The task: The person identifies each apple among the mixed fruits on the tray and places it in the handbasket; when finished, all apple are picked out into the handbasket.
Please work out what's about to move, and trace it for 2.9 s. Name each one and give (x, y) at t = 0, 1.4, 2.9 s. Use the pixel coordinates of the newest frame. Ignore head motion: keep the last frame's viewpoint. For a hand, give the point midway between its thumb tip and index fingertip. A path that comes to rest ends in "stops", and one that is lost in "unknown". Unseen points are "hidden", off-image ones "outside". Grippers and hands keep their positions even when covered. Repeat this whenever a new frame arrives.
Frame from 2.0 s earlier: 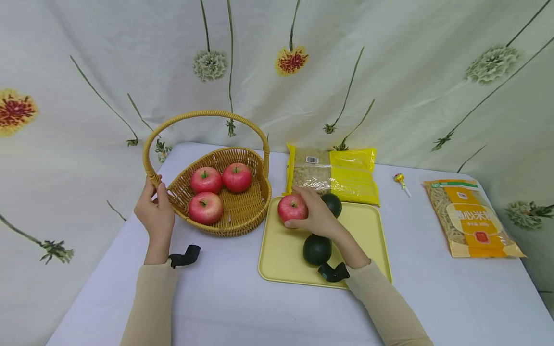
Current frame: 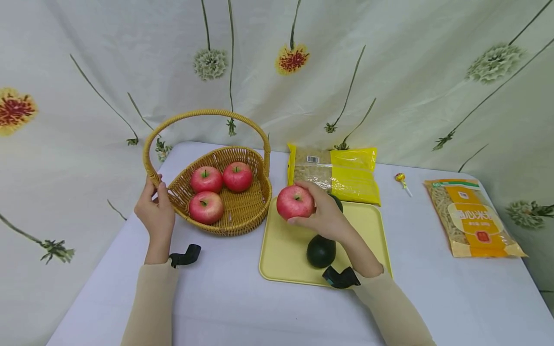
red apple: (295, 204) (238, 182) (234, 196)
right hand: (280, 201) (225, 182) (224, 195)

